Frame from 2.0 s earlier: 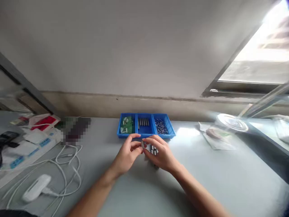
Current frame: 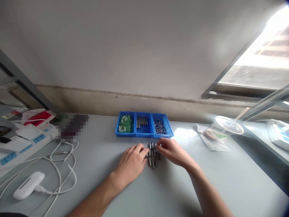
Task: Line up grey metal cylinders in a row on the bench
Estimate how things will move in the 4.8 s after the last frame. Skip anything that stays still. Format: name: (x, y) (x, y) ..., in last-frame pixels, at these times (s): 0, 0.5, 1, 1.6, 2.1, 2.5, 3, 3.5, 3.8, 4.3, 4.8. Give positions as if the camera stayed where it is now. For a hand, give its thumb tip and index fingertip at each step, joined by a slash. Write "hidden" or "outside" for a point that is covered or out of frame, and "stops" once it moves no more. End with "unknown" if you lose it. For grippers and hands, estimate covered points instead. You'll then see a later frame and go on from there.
grey metal cylinder: hidden (142, 149) (144, 148) (145, 146) (145, 126) hidden hidden hidden hidden (146, 122) (146, 122)
left hand: (144, 158)/(149, 153) (141, 152)/(140, 148) (144, 142)/(143, 149) (144, 142)/(144, 151) (141, 142)/(143, 147) (141, 142)/(142, 146) (141, 142)/(142, 146) (141, 142)/(142, 146) (141, 142)/(142, 146) (143, 145)/(143, 147) (151, 169)/(152, 159)
right hand: (157, 146)/(159, 150) (147, 152)/(144, 150) (142, 152)/(142, 144) (145, 149)/(143, 141) (146, 128)/(145, 125) (148, 127)/(149, 127) (143, 127)/(147, 127) (144, 127)/(146, 128) (144, 127)/(145, 127) (152, 139)/(147, 140) (161, 156)/(159, 157)

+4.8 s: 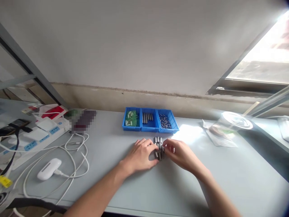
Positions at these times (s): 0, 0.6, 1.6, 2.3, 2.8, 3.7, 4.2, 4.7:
grey metal cylinder: hidden hidden hidden hidden (155, 159) (151, 157) (149, 156) (149, 156)
grey metal cylinder: hidden hidden hidden (158, 159) (157, 158) (153, 157) (151, 156) (151, 156)
grey metal cylinder: hidden hidden hidden (161, 157) (161, 157) (156, 155) stops
grey metal cylinder: hidden hidden (169, 151) (165, 156) (164, 156) hidden hidden hidden
left hand: (157, 160)/(158, 152) (161, 165)/(160, 155) (163, 160)/(162, 154) (157, 165)/(156, 159) (157, 164)/(155, 157) (149, 161)/(147, 157) (144, 159)/(144, 156) (144, 159)/(145, 157)
right hand: (167, 149)/(165, 150) (167, 158)/(163, 150) (170, 154)/(164, 152) (168, 162)/(159, 153) (167, 162)/(165, 158) (157, 160)/(154, 156) (153, 161)/(149, 152) (153, 162)/(150, 154)

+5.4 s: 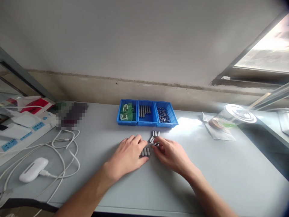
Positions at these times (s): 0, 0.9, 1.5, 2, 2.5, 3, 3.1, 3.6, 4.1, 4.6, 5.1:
grey metal cylinder: (151, 139) (151, 139) (151, 139) (151, 139) (151, 139) (156, 143) (158, 145) (159, 150) stops
grey metal cylinder: (158, 134) (158, 134) (158, 134) (158, 134) (158, 134) (158, 134) (158, 134) (158, 134) (158, 134) (158, 134) (162, 139)
left hand: (146, 156)/(145, 149) (135, 155)/(138, 145) (138, 155)/(142, 147) (141, 154)/(144, 152) (151, 160)/(151, 141) (163, 176)/(160, 146) (160, 170)/(159, 143) (148, 158)/(149, 140) (145, 160)/(148, 141) stops
right hand: (155, 146)/(155, 145) (157, 156)/(154, 148) (154, 156)/(149, 148) (151, 155)/(147, 151) (162, 145)/(157, 140) (162, 148)/(157, 141) (161, 148)/(157, 140) (160, 154)/(155, 149) (157, 147)/(156, 142) (153, 138)/(155, 130) (152, 138)/(154, 131)

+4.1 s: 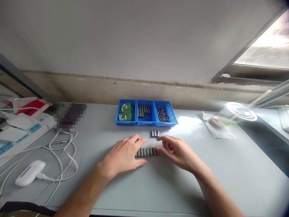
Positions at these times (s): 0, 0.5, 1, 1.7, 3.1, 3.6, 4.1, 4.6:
grey metal cylinder: (153, 133) (152, 133) (153, 135) (162, 146) (162, 151) (162, 151) (160, 152) (160, 152)
grey metal cylinder: (155, 133) (155, 133) (155, 135) (165, 146) (165, 150) (165, 152) (162, 152) (162, 152)
grey metal cylinder: (158, 133) (157, 134) (162, 139) (168, 146) hidden hidden (167, 152) (154, 145)
left hand: (144, 160)/(148, 141) (144, 161)/(148, 142) (143, 161)/(148, 143) (142, 158)/(146, 140) (143, 156)/(144, 151) (144, 156)/(146, 150) (148, 158)/(147, 142) (156, 149)/(156, 152)
right hand: (157, 147)/(156, 142) (152, 138)/(155, 130) (152, 138)/(153, 131) (164, 149)/(164, 146) (162, 154)/(162, 151) (162, 156)/(158, 151) (169, 156)/(169, 155) (154, 147)/(158, 145)

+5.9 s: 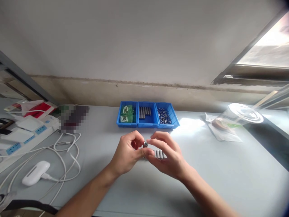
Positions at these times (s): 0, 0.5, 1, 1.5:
grey metal cylinder: (145, 145) (150, 119) (151, 113) (148, 115)
left hand: (157, 152)/(141, 149) (134, 126)/(141, 134) (141, 130)/(140, 137) (145, 134)/(143, 140)
right hand: (149, 149)/(148, 142) (149, 122)/(151, 117) (152, 119)/(153, 117) (150, 117)/(151, 119)

